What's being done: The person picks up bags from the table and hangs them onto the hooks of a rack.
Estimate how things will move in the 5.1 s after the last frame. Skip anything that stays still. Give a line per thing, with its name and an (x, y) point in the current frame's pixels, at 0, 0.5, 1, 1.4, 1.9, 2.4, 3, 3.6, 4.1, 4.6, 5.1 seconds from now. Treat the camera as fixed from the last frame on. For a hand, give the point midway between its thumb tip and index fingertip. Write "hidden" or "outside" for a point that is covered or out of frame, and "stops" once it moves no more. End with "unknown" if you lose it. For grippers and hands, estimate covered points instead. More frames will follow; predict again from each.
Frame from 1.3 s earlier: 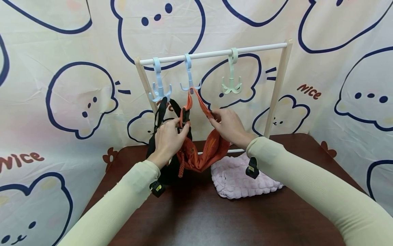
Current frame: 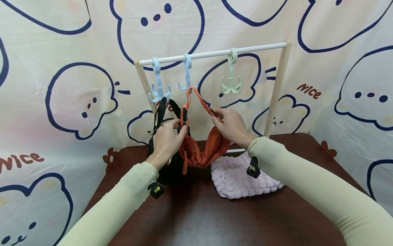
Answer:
orange waist bag: (203, 152) (202, 149) (200, 147) (197, 145) (199, 140) stops
left hand: (181, 123) (180, 124) (181, 126) (182, 127) (187, 131) (190, 136) (197, 141) (206, 145) (213, 148) (217, 151) (220, 153)
right hand: (207, 116) (209, 115) (211, 116) (211, 118) (216, 124) (221, 130) (227, 136) (237, 135) (245, 134) (247, 136) (247, 137)

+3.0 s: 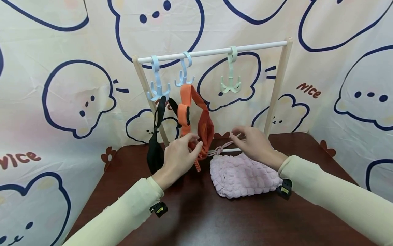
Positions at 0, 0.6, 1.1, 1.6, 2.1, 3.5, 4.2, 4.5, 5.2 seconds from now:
pink quilted handbag: (244, 176) (244, 176) (244, 176) (244, 176) (244, 176) (246, 176) (248, 179) (248, 184) (249, 196)
left hand: (197, 140) (206, 144) (212, 147) (217, 151) (220, 152) (222, 154) (221, 154) (219, 155) (215, 167)
right hand: (227, 135) (237, 135) (245, 133) (247, 136) (246, 136) (246, 146) (249, 148) (250, 152) (252, 162)

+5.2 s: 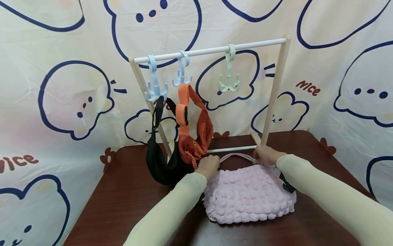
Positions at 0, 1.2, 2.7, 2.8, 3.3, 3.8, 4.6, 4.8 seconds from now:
pink quilted handbag: (249, 195) (249, 209) stops
left hand: (214, 166) (211, 175) (211, 179) (211, 179) (211, 180) (209, 180) (210, 178) (212, 178)
right hand: (251, 161) (254, 173) stops

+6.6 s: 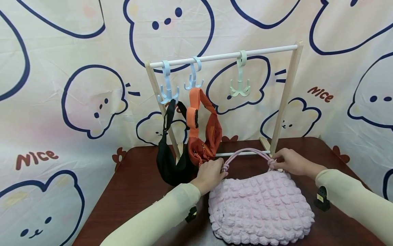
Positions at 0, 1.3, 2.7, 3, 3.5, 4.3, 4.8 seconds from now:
pink quilted handbag: (260, 208) (261, 201) (258, 190) (257, 188) (257, 186) (255, 180) (254, 176)
left hand: (221, 172) (222, 165) (220, 157) (220, 155) (219, 153) (219, 150) (220, 148)
right hand: (265, 166) (268, 159) (268, 148) (268, 147) (267, 144) (268, 140) (269, 136)

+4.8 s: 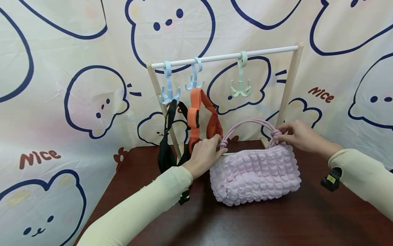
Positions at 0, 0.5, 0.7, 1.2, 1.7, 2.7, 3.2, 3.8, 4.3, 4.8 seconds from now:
pink quilted handbag: (255, 176) (253, 169) (252, 166) (251, 162) (250, 159) (250, 153) (249, 148) (250, 143) (251, 141) (249, 139)
left hand: (220, 147) (220, 144) (220, 142) (219, 138) (219, 133) (217, 125) (216, 119) (216, 114) (218, 111) (218, 109)
right hand: (269, 136) (269, 133) (269, 131) (270, 127) (272, 123) (274, 116) (274, 111) (276, 104) (276, 100) (275, 99)

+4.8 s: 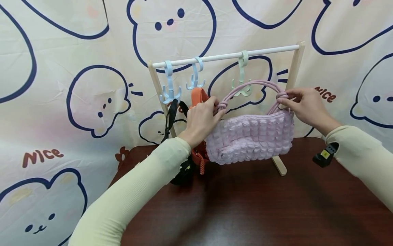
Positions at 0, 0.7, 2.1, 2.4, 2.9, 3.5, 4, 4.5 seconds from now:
pink quilted handbag: (249, 139) (247, 139) (246, 146) (246, 148) (245, 150) stops
left hand: (219, 108) (218, 108) (219, 117) (221, 118) (221, 120) (222, 122) stops
right hand: (276, 99) (273, 100) (270, 113) (268, 116) (265, 119) (264, 120) stops

